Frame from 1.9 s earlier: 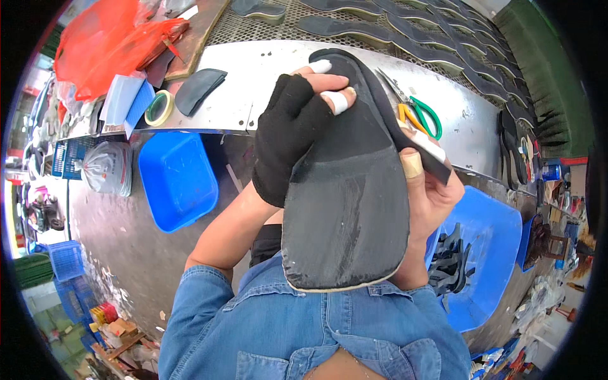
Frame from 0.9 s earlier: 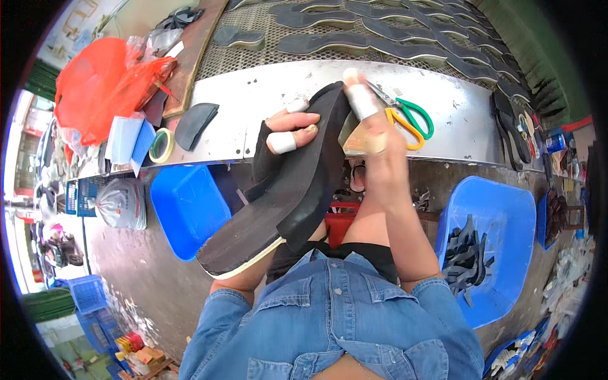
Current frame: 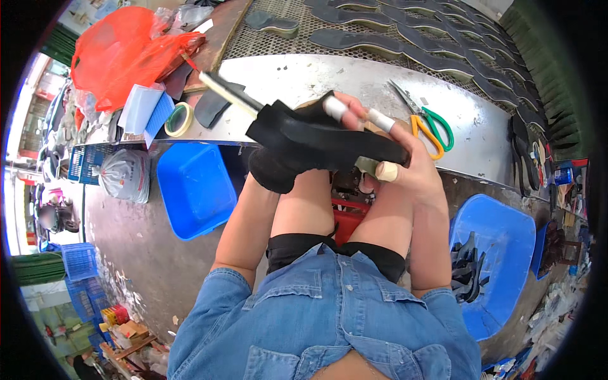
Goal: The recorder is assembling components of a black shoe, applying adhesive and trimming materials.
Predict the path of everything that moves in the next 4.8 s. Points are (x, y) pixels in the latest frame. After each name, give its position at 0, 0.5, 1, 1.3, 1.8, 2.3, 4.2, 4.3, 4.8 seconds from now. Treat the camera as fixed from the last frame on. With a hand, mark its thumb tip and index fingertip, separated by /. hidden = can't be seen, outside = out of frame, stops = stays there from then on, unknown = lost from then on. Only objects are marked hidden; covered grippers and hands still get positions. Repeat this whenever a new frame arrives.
black shoe sole with olive wedge heel: (313, 141) (343, 98) (338, 96) (315, 131) (344, 148) (335, 138) (333, 130) (324, 120) (330, 117)
left hand: (333, 138)/(344, 109) (312, 111)/(360, 118) (346, 159)/(339, 106) (273, 113)/(317, 91) (306, 121)/(354, 106) (302, 107)/(337, 104) (338, 116)/(366, 97) (305, 103)/(339, 89) (300, 93)/(325, 91)
right hand: (375, 166)/(373, 111) (397, 141)/(415, 107) (405, 130)/(398, 121) (407, 145)/(388, 137) (369, 145)/(355, 151) (364, 155)/(364, 149) (349, 139)/(375, 97) (369, 144)/(374, 119) (370, 151)/(367, 138)

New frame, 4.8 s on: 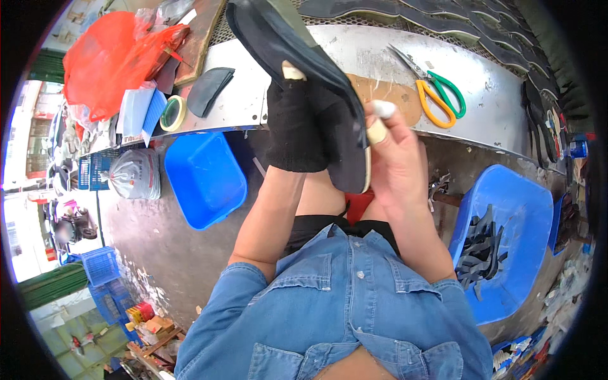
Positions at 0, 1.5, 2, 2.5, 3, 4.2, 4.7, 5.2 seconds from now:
black shoe sole with olive wedge heel: (323, 87) (384, 91) (366, 115) (352, 141) (349, 159) (349, 159) (360, 143) (370, 138)
left hand: (285, 64)/(316, 60) (363, 115)/(355, 109) (362, 89)/(353, 68) (361, 116)/(358, 64) (360, 134)/(354, 80) (361, 146)/(370, 83) (370, 122)/(352, 61) (347, 83)/(358, 56)
right hand: (373, 122)/(369, 107) (401, 111)/(398, 112) (387, 144)/(384, 141) (403, 109)/(412, 76) (389, 126)/(391, 84) (384, 95)/(386, 104) (394, 82)/(387, 90) (389, 98)/(384, 61)

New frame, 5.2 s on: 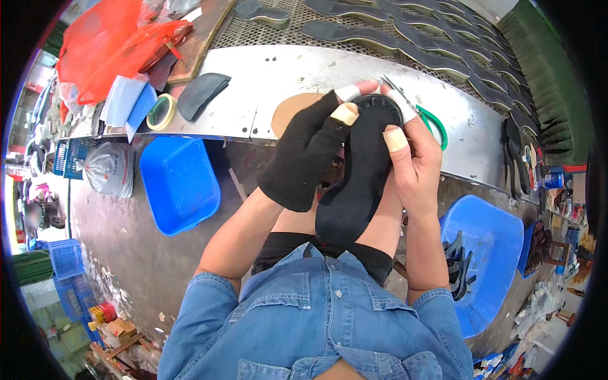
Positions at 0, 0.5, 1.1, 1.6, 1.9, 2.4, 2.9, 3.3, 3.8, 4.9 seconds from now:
black shoe sole with olive wedge heel: (363, 166) (365, 164) (362, 162) (364, 167) (353, 149) (350, 149) (356, 139) (363, 140) (362, 128) (304, 139)
left hand: (351, 114)/(362, 87) (354, 115)/(351, 83) (361, 132)/(348, 80) (348, 115)/(344, 92) (348, 126)/(354, 110) (352, 116)/(352, 108) (334, 101)/(350, 102) (341, 117)/(356, 125) (341, 129)/(355, 124) (328, 172)/(306, 102)
right hand: (385, 131)/(385, 96) (384, 124)/(382, 127) (377, 142)/(389, 110) (386, 141)/(384, 119) (382, 142)/(372, 135) (360, 160)/(361, 147) (377, 153)/(371, 144) (396, 153)/(383, 143) (397, 149)/(399, 134) (432, 136)/(437, 119)

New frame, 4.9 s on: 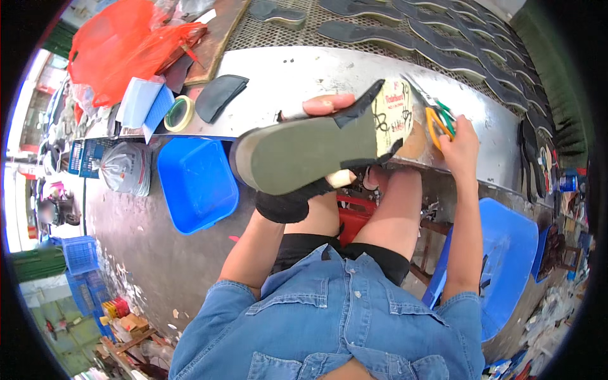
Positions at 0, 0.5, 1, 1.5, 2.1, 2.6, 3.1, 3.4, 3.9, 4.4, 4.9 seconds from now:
black shoe sole with olive wedge heel: (328, 142) (323, 133) (337, 136) (337, 140) (341, 162) (349, 177) (356, 166) (352, 168) (376, 118) (381, 105) (372, 79)
scissors with green and yellow handles: (433, 111) (424, 151) (427, 159) (410, 162) (444, 125) (452, 132) stops
left hand: (351, 176)/(329, 105) (355, 165)/(334, 97) (358, 163)/(344, 106) (364, 177)/(350, 116) (364, 191)/(351, 128) (374, 196)/(374, 138) (341, 162)/(363, 133) (355, 183)/(368, 141) (349, 107)/(364, 105) (371, 129)/(372, 123) (341, 130)/(351, 119)
right hand: (450, 138)/(456, 121) (438, 180)/(449, 132) (415, 184)/(425, 143) (410, 184)/(422, 146) (439, 147)/(449, 132) (398, 165)/(408, 149) (426, 170)/(441, 143) (389, 166)/(397, 150) (416, 132)/(405, 126) (422, 128)/(412, 119) (421, 143)/(421, 128)

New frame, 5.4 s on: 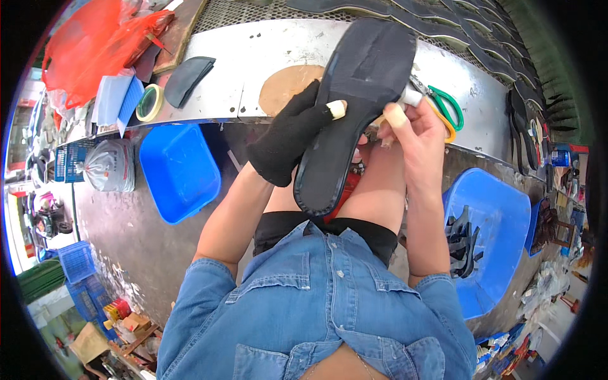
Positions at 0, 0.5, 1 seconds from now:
left hand: (342, 105)/(351, 95) (343, 98)/(346, 85) (337, 97)/(341, 86)
right hand: (391, 105)/(391, 92) (374, 98)/(372, 98) (380, 95)/(370, 97)

